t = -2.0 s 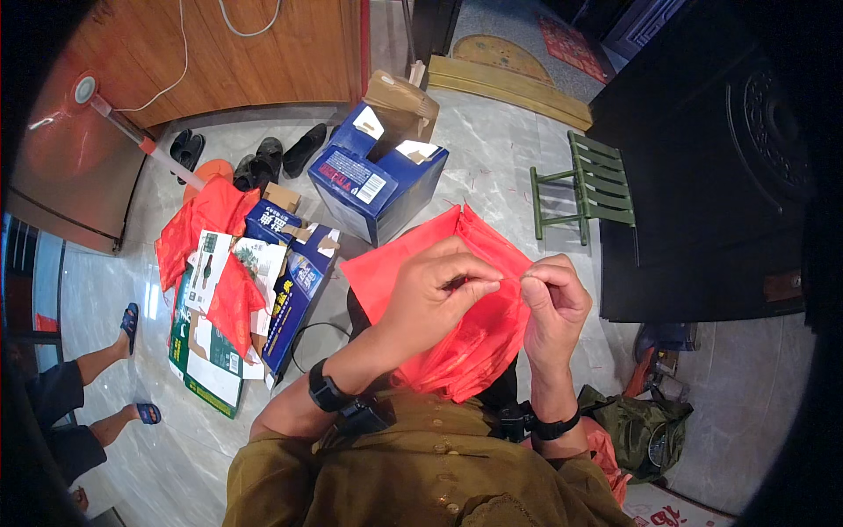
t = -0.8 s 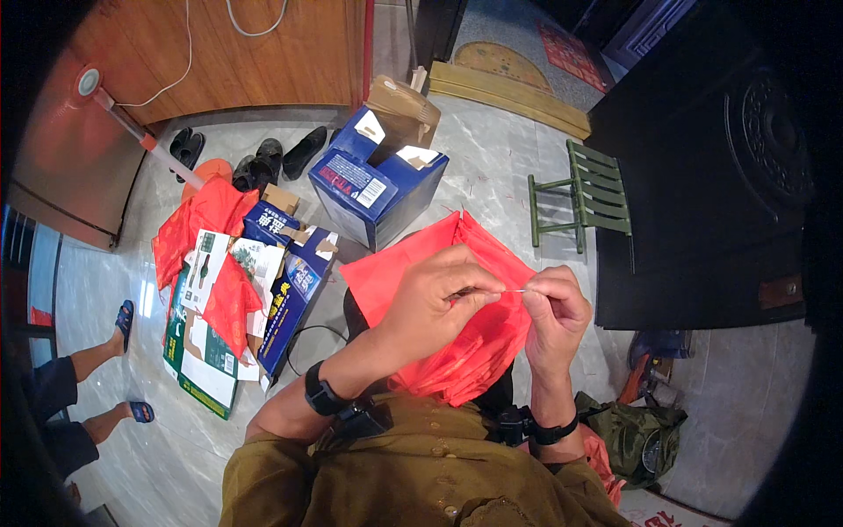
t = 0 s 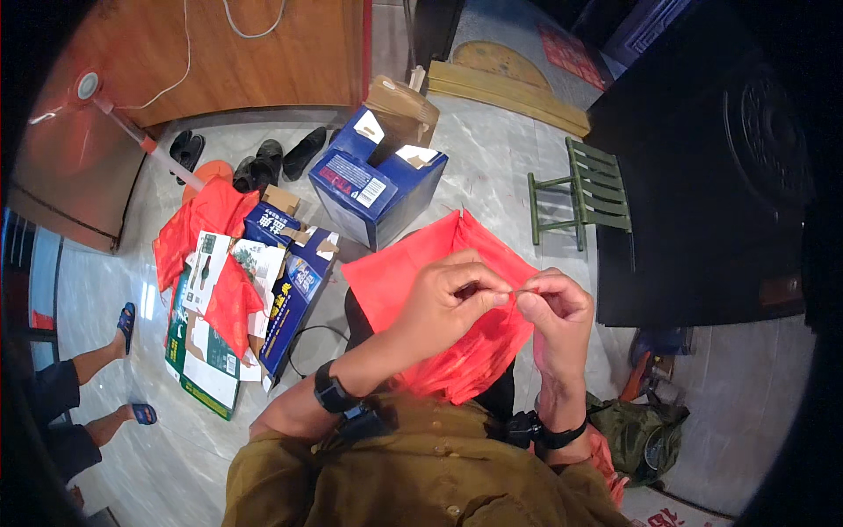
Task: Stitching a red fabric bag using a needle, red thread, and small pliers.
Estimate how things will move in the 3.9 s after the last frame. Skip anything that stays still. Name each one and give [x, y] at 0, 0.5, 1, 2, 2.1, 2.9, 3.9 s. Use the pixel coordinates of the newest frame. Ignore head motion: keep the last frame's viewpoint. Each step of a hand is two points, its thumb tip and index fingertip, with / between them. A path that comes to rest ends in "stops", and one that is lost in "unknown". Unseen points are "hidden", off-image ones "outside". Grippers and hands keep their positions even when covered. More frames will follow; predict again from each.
sewing needle: [516, 291] [509, 276] [506, 271] [540, 259] [541, 258] [625, 173] [750, 174]
red thread: [511, 295] [516, 279] [511, 276] [405, 216] [407, 217] [601, 204] [669, 188]
small metal snips (pliers): [464, 292] [475, 281] [488, 270] hidden hidden [556, 231] [551, 185]
left hand: [501, 299]/[504, 292] [501, 281]/[516, 263] [501, 270]/[500, 262] [276, 182]/[275, 181] [260, 187]/[260, 185] [611, 247]/[611, 231] [602, 208]/[589, 219]
right hand: [522, 297]/[529, 289] [517, 279]/[520, 277] [509, 273]/[511, 272] [543, 265]/[543, 262] [544, 266]/[544, 263] [640, 168]/[632, 171] [761, 178]/[751, 163]

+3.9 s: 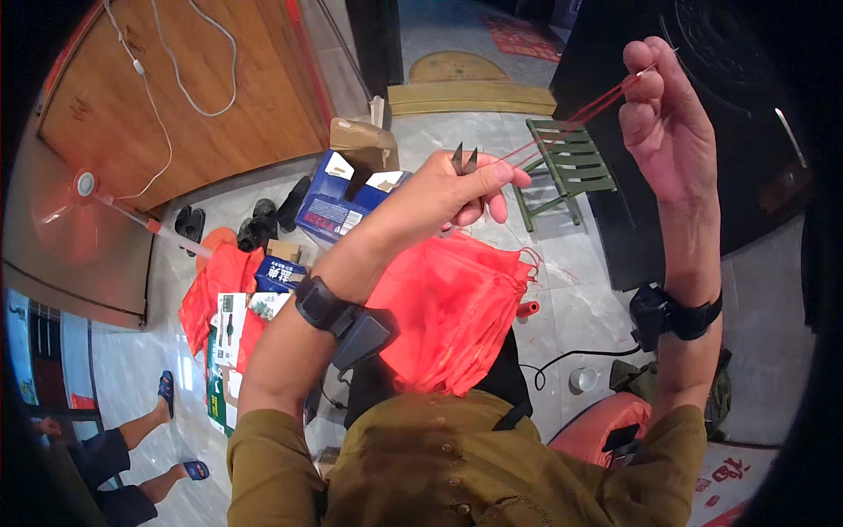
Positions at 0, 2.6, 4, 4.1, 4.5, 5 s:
sewing needle: [656, 63] hidden outside outside outside outside
red thread: [573, 121] [705, 84] [559, 109] [553, 111] [519, 76] [524, 55]
small metal snips (pliers): [464, 166] [481, 239] [441, 88] [442, 84] [439, 84] [470, 89]
left hand: [514, 168]/[519, 184] [476, 251]/[481, 238] [508, 66]/[521, 65] [516, 72]/[522, 72] [504, 75]/[507, 85] [522, 82]/[537, 112]

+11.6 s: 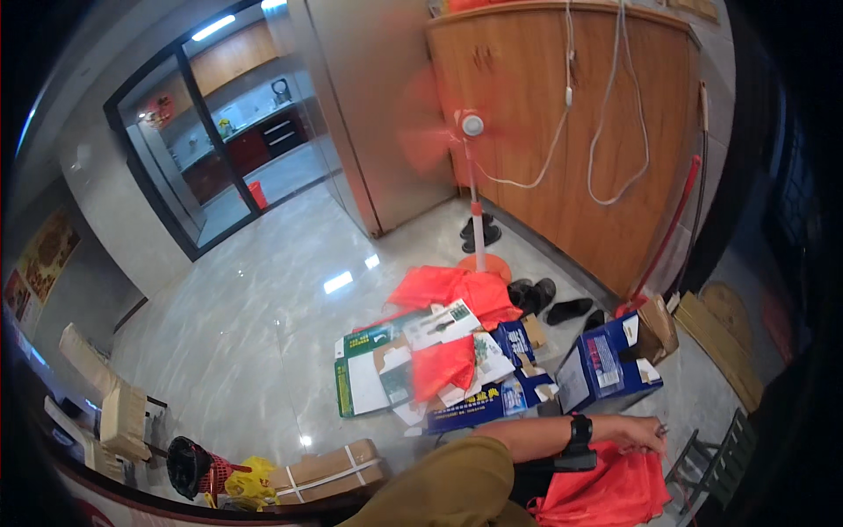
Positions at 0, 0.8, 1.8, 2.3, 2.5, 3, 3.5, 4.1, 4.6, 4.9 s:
sewing needle: hidden [638, 478] outside outside outside outside [647, 512] hidden hidden hidden
red thread: hidden [639, 480] [653, 519] [646, 525] [647, 525] [641, 519] [646, 511] [670, 525] hidden hidden
small metal snips (pliers): [660, 431] [636, 460] hidden hidden hidden hidden [635, 498] [572, 349] [582, 394] [586, 418]
left hand: [659, 448]/[652, 451] [638, 473]/[634, 473] outside [641, 525]/outside [641, 526]/outside [652, 501]/[657, 504] [644, 515]/[650, 513] [591, 359]/[584, 365] [587, 473]/[592, 452] [599, 479]/[606, 458]

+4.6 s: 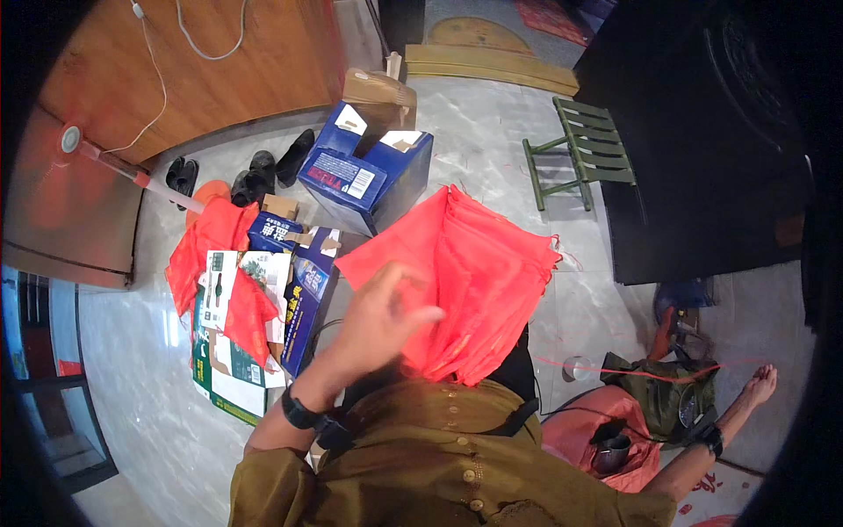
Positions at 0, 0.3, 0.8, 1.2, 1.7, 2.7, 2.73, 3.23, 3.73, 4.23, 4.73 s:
sewing needle: [771, 368] [733, 351] [493, 265] [469, 276] [467, 277] [468, 272] [468, 272] [466, 262] [463, 268] stops
red thread: [659, 375] [641, 366] [586, 335] [478, 279] hidden hidden hidden hidden hidden hidden hidden
small metal snips (pliers): [335, 251] [372, 264] [422, 281] [420, 288] [423, 290] [423, 282] [423, 281] [411, 267] [413, 274] stops
left hand: [437, 317]/[419, 291] [465, 299]/[446, 274] [443, 282]/[446, 275] [451, 284]/[454, 274] [452, 285]/[456, 275] [452, 279]/[456, 271] [452, 277]/[456, 268] [447, 262]/[450, 258] [449, 268]/[452, 262] [449, 269]/[451, 265] [447, 269]/[447, 268]
right hand: [760, 362]/[758, 360] [704, 272]/[703, 271] [499, 266]/[498, 258] [501, 279]/[489, 272] [497, 285]/[487, 273] [478, 279]/[470, 278] [477, 278]/[469, 277] [482, 272]/[478, 268] [480, 276]/[474, 271] [478, 279]/[473, 277] [471, 273]/[474, 277]

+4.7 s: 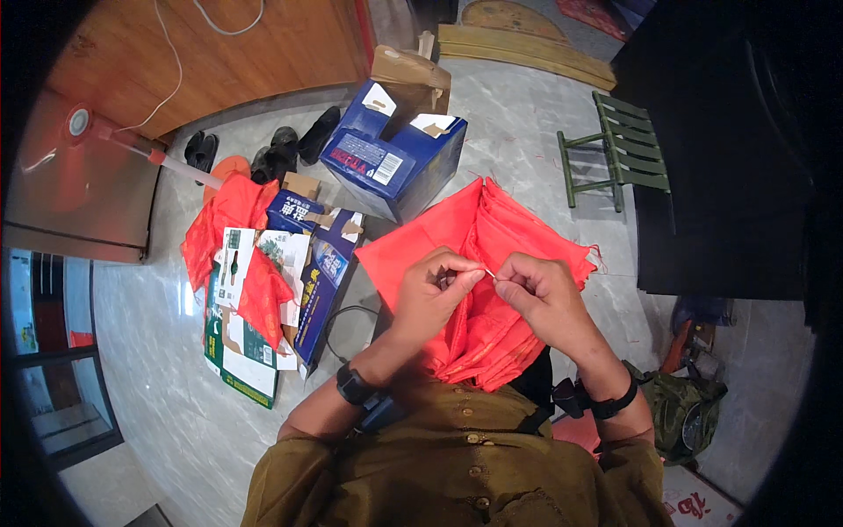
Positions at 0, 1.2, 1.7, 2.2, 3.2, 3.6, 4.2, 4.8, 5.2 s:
red fabric bag: [481, 285] [477, 284] [481, 284] [478, 285] [476, 290] [481, 281] [470, 301] [477, 284] [478, 274]
sewing needle: [490, 273] [481, 266] [660, 104] [620, 152] [482, 287] [446, 322] [454, 254] [418, 305] hidden
red thread: hidden hidden [583, 161] [553, 193] [464, 280] [448, 304] [436, 261] [412, 301] [399, 325]
small metal snips (pliers): [444, 279] [446, 282] [415, 251] [411, 249] [412, 276] [413, 283] [378, 262] [373, 284] [385, 290]
left hand: [477, 274]/[477, 272] [475, 281]/[479, 273] [444, 261]/[452, 260] [441, 256]/[448, 256] [443, 276]/[446, 274] [445, 284]/[444, 286] [415, 272]/[416, 275] [402, 290]/[401, 293] [404, 301]/[399, 307]
right hand: [501, 283]/[504, 287] [488, 266]/[489, 271] [671, 86]/[668, 94] unknown

